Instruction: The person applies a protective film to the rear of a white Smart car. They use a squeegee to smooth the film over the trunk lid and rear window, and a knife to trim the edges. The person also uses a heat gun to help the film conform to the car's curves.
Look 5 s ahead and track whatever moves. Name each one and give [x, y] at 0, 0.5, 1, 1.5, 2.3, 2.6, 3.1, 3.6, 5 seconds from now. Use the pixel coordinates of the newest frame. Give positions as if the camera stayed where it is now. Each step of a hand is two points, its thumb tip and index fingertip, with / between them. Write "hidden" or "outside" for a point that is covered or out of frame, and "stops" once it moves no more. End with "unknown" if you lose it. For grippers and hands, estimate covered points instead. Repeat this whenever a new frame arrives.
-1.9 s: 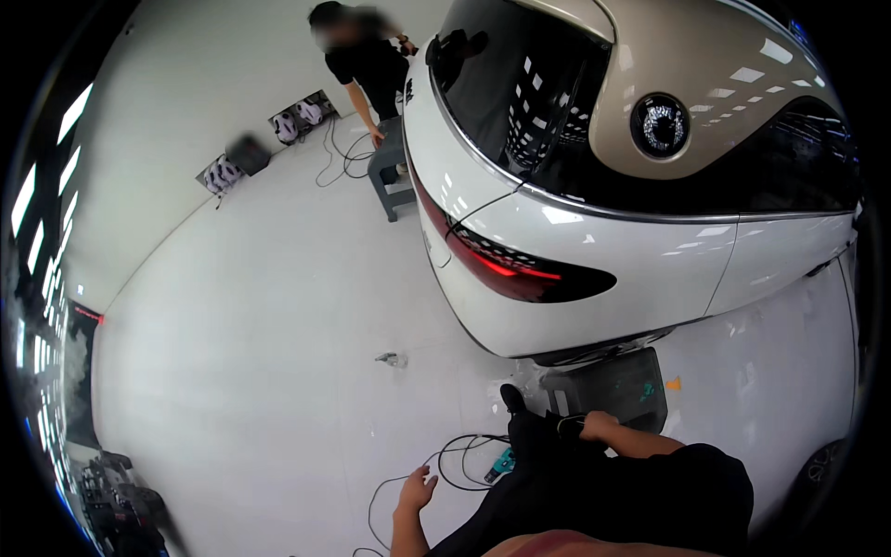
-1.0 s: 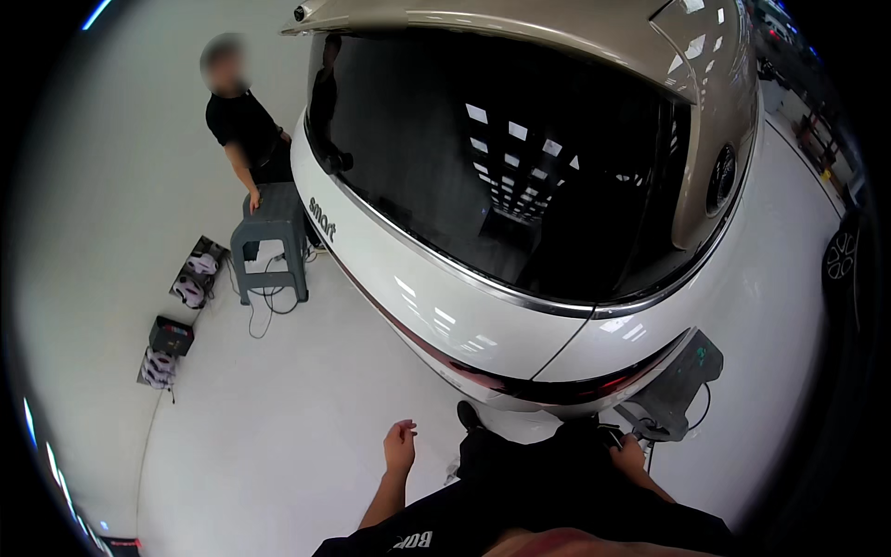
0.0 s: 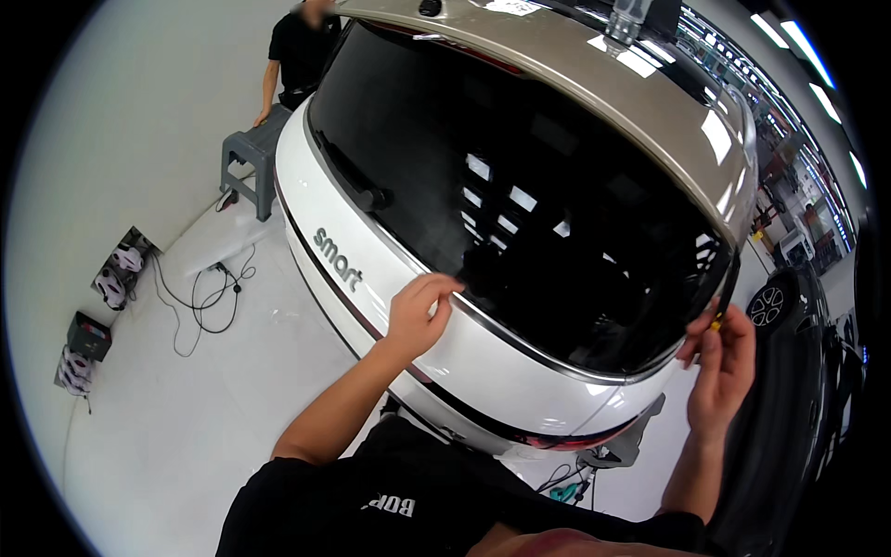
slim metal utility knife: [727, 292] [563, 55] [537, 71] [536, 67] [534, 65] [533, 66] [533, 68] [554, 78] [626, 128]
left hand: [449, 297]/[464, 287] [491, 103]/[490, 52] [483, 106]/[484, 66] [495, 92]/[498, 61] [494, 93]/[495, 58] [497, 91]/[497, 59] [483, 81]/[489, 52] [480, 86]/[486, 54] [489, 97]/[478, 52]
right hand: [723, 325]/[722, 298] [571, 81]/[564, 56] [538, 69]/[519, 51] [539, 69]/[522, 49] [536, 68]/[520, 50] [536, 67]/[520, 49] [535, 69]/[520, 52] [554, 77]/[542, 59] [621, 129]/[609, 105]

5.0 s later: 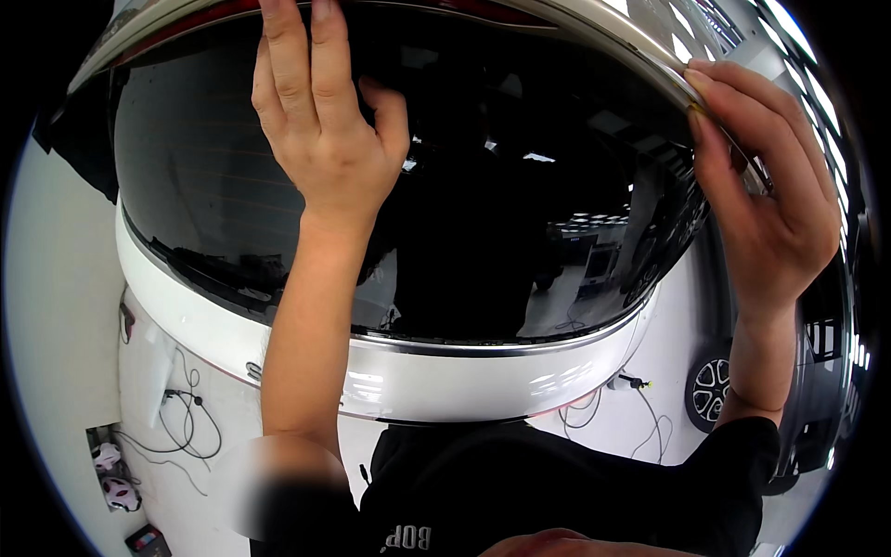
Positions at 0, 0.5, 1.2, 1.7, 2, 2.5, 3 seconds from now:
slim metal utility knife: [735, 148] [747, 174] [753, 184] [760, 196] [758, 201] [767, 210] [765, 216]
left hand: [367, 70]/outside [376, 70]/outside [364, 80]/outside [363, 82]/outside [362, 86]/[308, 6] [361, 83]/outside [362, 89]/[315, 1]
right hand: [708, 129]/[697, 88] [722, 148]/[718, 111] [735, 177]/[736, 151] [743, 194]/[748, 171] [741, 197]/[747, 177] [749, 203]/[757, 186] [749, 207]/[757, 195]

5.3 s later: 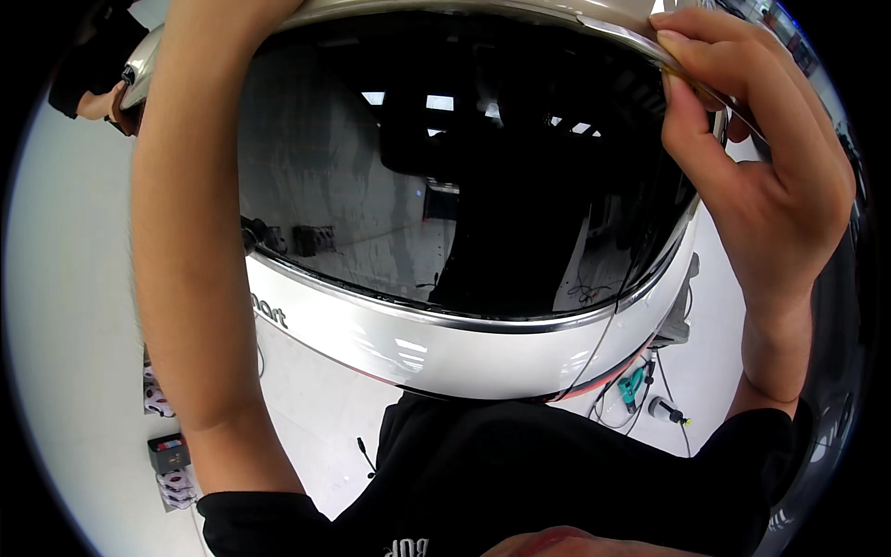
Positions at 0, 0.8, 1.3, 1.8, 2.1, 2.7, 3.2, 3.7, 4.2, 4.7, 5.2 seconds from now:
slim metal utility knife: [713, 96] [723, 106] [735, 113] [739, 114] [743, 112] [741, 115] [752, 121] [740, 109] [726, 104] [731, 106] [734, 107]
right hand: [687, 96]/[679, 66] [706, 101]/[704, 75] [712, 102]/[721, 85] [720, 103]/[734, 98] [723, 108]/[739, 104] [721, 109]/[736, 107] [733, 112]/[751, 116] [719, 115]/[733, 116] stops

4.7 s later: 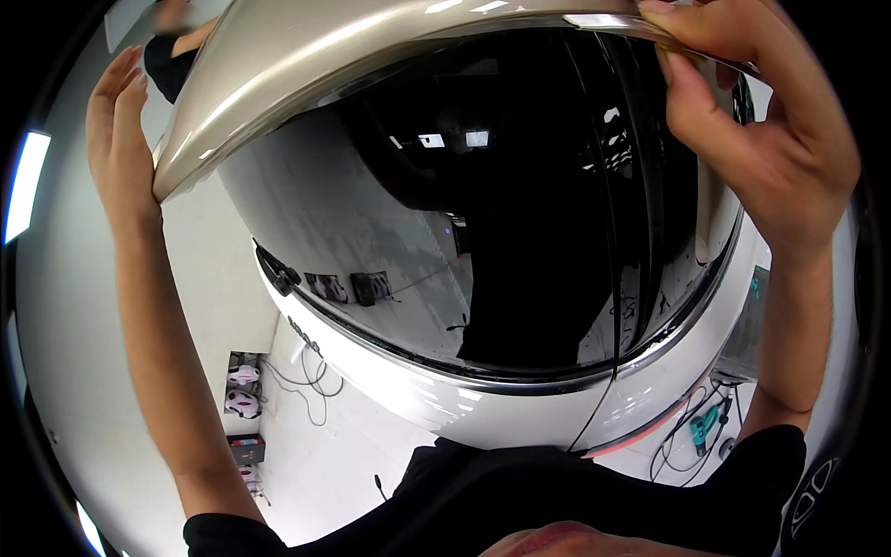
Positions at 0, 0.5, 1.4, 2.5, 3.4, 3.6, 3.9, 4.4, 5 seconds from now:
slim metal utility knife: [707, 57] [721, 58] [729, 55] [737, 56] [748, 60] [753, 63] [763, 70] [768, 72] [774, 74]
left hand: [137, 78]/[135, 51] [135, 86]/[134, 53] [124, 87]/[126, 57] [125, 87]/[130, 57] [125, 86]/[125, 56] stops
right hand: [692, 89]/[705, 84] [698, 83]/[711, 77] [704, 66]/[719, 59] [710, 51]/[726, 47] [723, 55]/[735, 52] [730, 58]/[742, 56] [727, 55]/[738, 54] [735, 58]/[746, 61] [739, 62]/[751, 68]

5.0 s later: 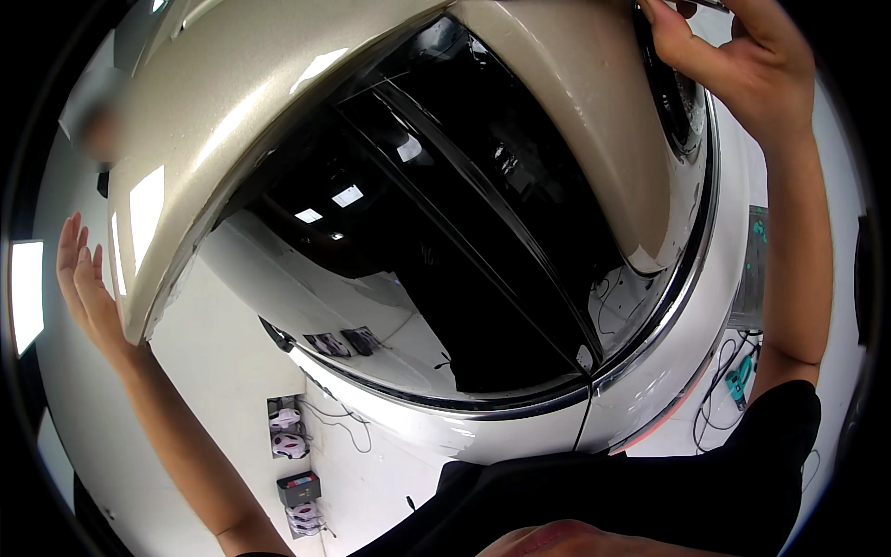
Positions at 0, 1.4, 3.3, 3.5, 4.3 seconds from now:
slim metal utility knife: [702, 3] [489, 90] [367, 463] [361, 456] [223, 380]
clear film offcut strip: hidden [208, 268] [285, 365] [353, 436] hidden
left hand: [82, 248]/[73, 215] [111, 214]/[87, 197] [306, 384]/[308, 377] [377, 447]/[378, 448] [246, 362]/[232, 355]
right hand: [651, 4]/[667, 7] [499, 49]/[519, 40] [363, 462]/[355, 446] [362, 459]/[352, 444] [233, 396]/[204, 373]

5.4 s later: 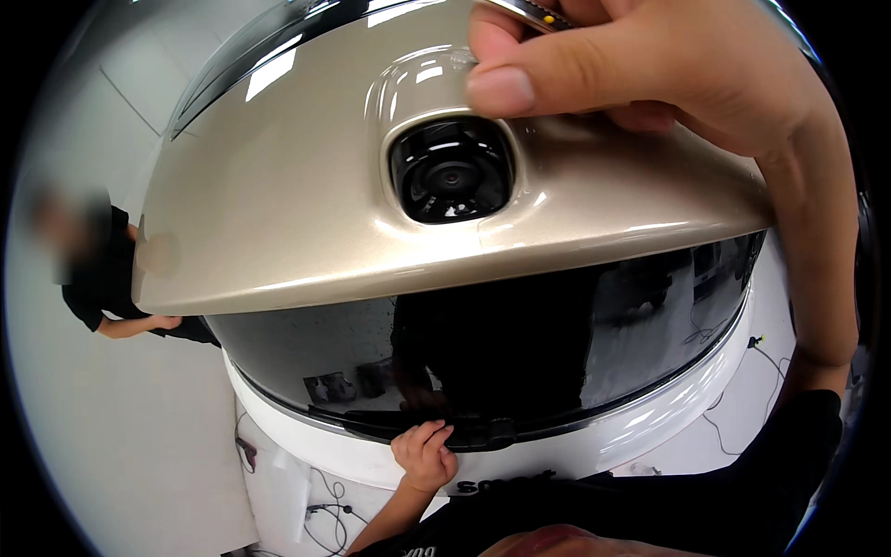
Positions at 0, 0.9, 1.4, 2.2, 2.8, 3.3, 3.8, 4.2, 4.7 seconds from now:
slim metal utility knife: [532, 13] [696, 15] outside [791, 124] [625, 442] [500, 484] [479, 512] [385, 504] [432, 516]
left hand: [444, 443]/[448, 426] [246, 251]/[191, 163] [601, 161]/[501, 55] [490, 220]/[568, 155] [597, 479]/[618, 425] [509, 486]/[544, 491] [493, 510]/[516, 501] [414, 494]/[433, 484] [465, 508]/[478, 503]
right hand: [447, 146]/[531, 122] [707, 54]/[686, 37] [708, 48]/[672, 11] [793, 164]/[755, 62] [636, 462]/[635, 435] [608, 498]/[605, 500] [596, 480]/[596, 484] [591, 474]/[590, 474] [581, 472]/[576, 479]

